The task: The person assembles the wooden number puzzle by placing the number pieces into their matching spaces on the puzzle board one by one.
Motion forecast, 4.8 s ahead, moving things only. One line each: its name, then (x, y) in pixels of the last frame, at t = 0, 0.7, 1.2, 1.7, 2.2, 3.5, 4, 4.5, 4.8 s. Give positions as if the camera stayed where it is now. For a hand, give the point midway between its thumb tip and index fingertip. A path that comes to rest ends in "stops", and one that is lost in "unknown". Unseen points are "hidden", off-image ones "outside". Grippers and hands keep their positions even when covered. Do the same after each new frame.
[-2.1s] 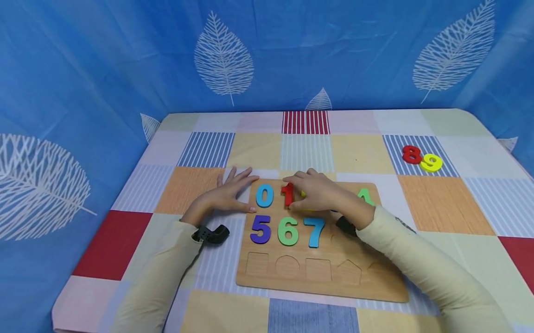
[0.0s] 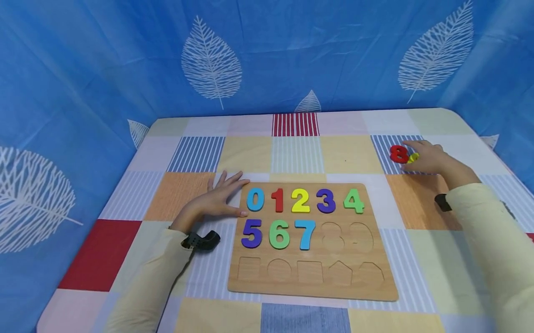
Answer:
red number 8 piece: (400, 154) (400, 153) (393, 156) (366, 173) (344, 217) (333, 235) stops
right hand: (406, 157) (405, 154) (394, 157) (369, 175) (346, 219) (339, 231) (379, 186) (415, 159) (414, 160)

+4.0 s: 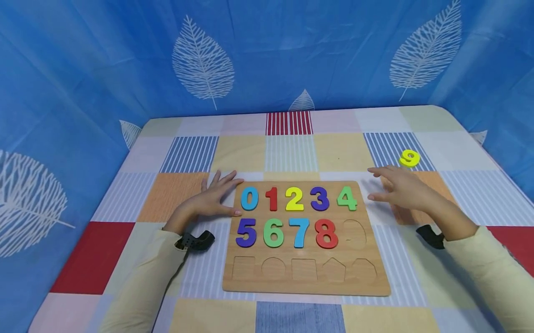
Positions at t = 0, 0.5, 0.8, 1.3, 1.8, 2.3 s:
yellow number 9 piece: (410, 158) (409, 158) (406, 159) (369, 206) (358, 234) (357, 234)
right hand: (371, 184) (407, 156) (405, 157) (368, 205) (355, 233) (353, 236)

